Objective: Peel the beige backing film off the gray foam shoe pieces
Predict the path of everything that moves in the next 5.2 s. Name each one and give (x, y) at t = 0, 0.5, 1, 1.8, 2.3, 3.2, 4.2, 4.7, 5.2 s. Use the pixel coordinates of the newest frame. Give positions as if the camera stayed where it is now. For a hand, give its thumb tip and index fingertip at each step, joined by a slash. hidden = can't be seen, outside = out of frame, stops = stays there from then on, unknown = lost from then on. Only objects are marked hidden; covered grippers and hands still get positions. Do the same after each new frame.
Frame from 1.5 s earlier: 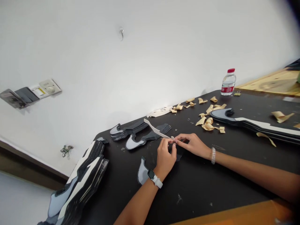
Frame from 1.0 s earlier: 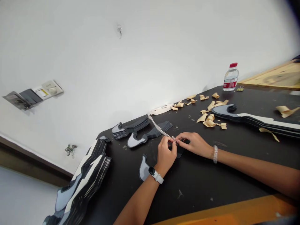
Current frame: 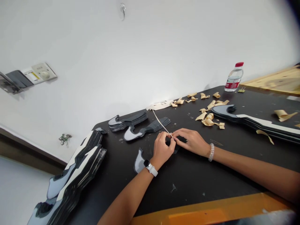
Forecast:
white adhesive strip: (161, 124) (159, 124) (161, 124) (165, 123) (172, 131) (178, 128) (179, 127) (180, 130) (179, 131)
beige backing film: hidden hidden hidden (169, 134) (175, 132) (196, 118) (183, 125) (183, 126) (182, 127)
left hand: (172, 139)/(172, 139) (168, 140)/(171, 140) (170, 140)/(171, 141) (170, 139)/(172, 134) (162, 141)/(161, 130) (161, 143)/(170, 134) (173, 146)/(184, 143) (174, 146)/(184, 144) (176, 147)/(188, 142)
right hand: (176, 139)/(173, 138) (176, 139)/(173, 138) (176, 140)/(172, 139) (176, 139)/(173, 139) (181, 132)/(181, 131) (202, 113)/(203, 112) (185, 124)/(183, 119) (186, 125)/(185, 120) (184, 129)/(178, 122)

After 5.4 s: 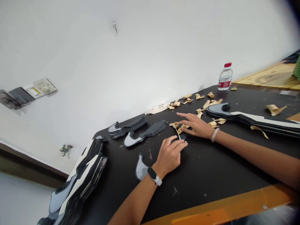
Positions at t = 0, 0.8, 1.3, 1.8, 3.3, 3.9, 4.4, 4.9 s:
white adhesive strip: (178, 133) (177, 137) (182, 136) (181, 136) (185, 140) (184, 140) (183, 130) (182, 121)
beige backing film: (179, 127) (176, 125) (182, 120) (174, 125) (181, 119) (190, 113) stops
left hand: (177, 151)/(188, 144) (176, 150)/(183, 139) (180, 153)/(189, 144) (179, 153)/(188, 143) (184, 158)/(193, 147) (186, 154)/(186, 139) (182, 147)/(170, 129) (175, 145)/(165, 130)
right hand: (183, 129)/(178, 125) (191, 119)/(191, 117) (186, 122)/(186, 122) (183, 128)/(180, 123) (183, 129)/(183, 129) (188, 121)/(188, 108) (185, 125)/(175, 116) (187, 115)/(187, 116)

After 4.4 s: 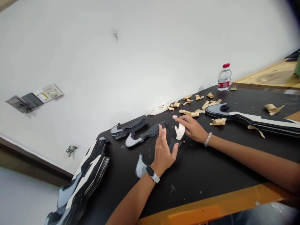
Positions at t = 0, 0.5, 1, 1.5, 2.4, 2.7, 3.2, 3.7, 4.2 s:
white adhesive strip: (180, 131) (180, 122) (185, 134) (182, 146) (182, 147) stops
gray and black foam shoe piece: (158, 154) (155, 152) (181, 144) (194, 158) (194, 160) stops
left hand: (179, 147)/(167, 130) (174, 145)/(164, 131) (168, 138)/(167, 137) (173, 143)/(170, 139) (173, 144)/(171, 140) (172, 144)/(171, 141) (173, 144)/(170, 142) (173, 144)/(171, 141) (172, 142)/(172, 140)
right hand: (183, 126)/(173, 117) (184, 116)/(185, 117) (177, 125)/(174, 128) (172, 137)/(172, 136) (171, 138)/(173, 138) stops

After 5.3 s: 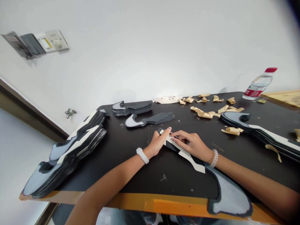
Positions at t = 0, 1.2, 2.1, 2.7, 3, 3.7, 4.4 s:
white adhesive strip: (182, 151) (184, 149) (179, 142) (175, 138) (174, 136) (173, 134) (173, 133)
gray and black foam shoe piece: (199, 161) (202, 159) (191, 155) (186, 152) (185, 151) (182, 149) (181, 150)
left hand: (171, 129)/(172, 136) (167, 127)/(177, 134) (170, 129)/(173, 128) (173, 132)/(175, 133) (171, 130)/(172, 131) (172, 130)/(171, 132) (167, 126)/(170, 134)
right hand: (175, 140)/(171, 137) (174, 136)/(175, 132) (175, 136)/(179, 136) (175, 136)/(181, 136) (175, 135)/(181, 139) (176, 137)/(181, 142) (185, 156)/(191, 154)

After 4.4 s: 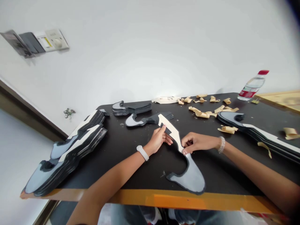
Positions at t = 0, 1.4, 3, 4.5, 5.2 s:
white adhesive strip: (172, 132) (272, 140) hidden (280, 132) (280, 132)
gray and black foam shoe piece: (180, 148) (257, 135) (266, 128) stops
gray and black foam shoe piece: (149, 119) (149, 119) (149, 119) (163, 137) (159, 147)
white adhesive strip: hidden hidden (166, 99) (166, 100) (174, 95)
left hand: (167, 125)/(170, 132) (171, 128)/(176, 135) (144, 120)/(145, 118) (164, 146)/(175, 136) (174, 161)/(172, 143)
right hand: (184, 153)/(189, 152) (240, 123)/(234, 124) (174, 103)/(174, 101) (173, 104)/(175, 105) (180, 106)/(181, 108)

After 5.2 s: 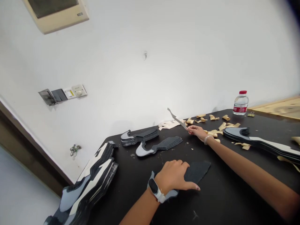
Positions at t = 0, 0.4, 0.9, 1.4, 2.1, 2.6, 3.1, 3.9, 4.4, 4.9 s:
white adhesive strip: (178, 119) (172, 138) (173, 149) (174, 149) (174, 148) (174, 148) (173, 150) (175, 148) (177, 147) (177, 147)
left hand: (202, 194)/(192, 171) (204, 180)/(204, 168) (184, 158)/(186, 162) (186, 160)/(188, 164) (185, 161)/(187, 165) (186, 161)/(188, 166) (187, 162)/(189, 167) (185, 160)/(187, 166) stops
right hand: (186, 129)/(188, 131) (190, 148)/(192, 148) (189, 160)/(184, 158) (190, 161)/(187, 161) stops

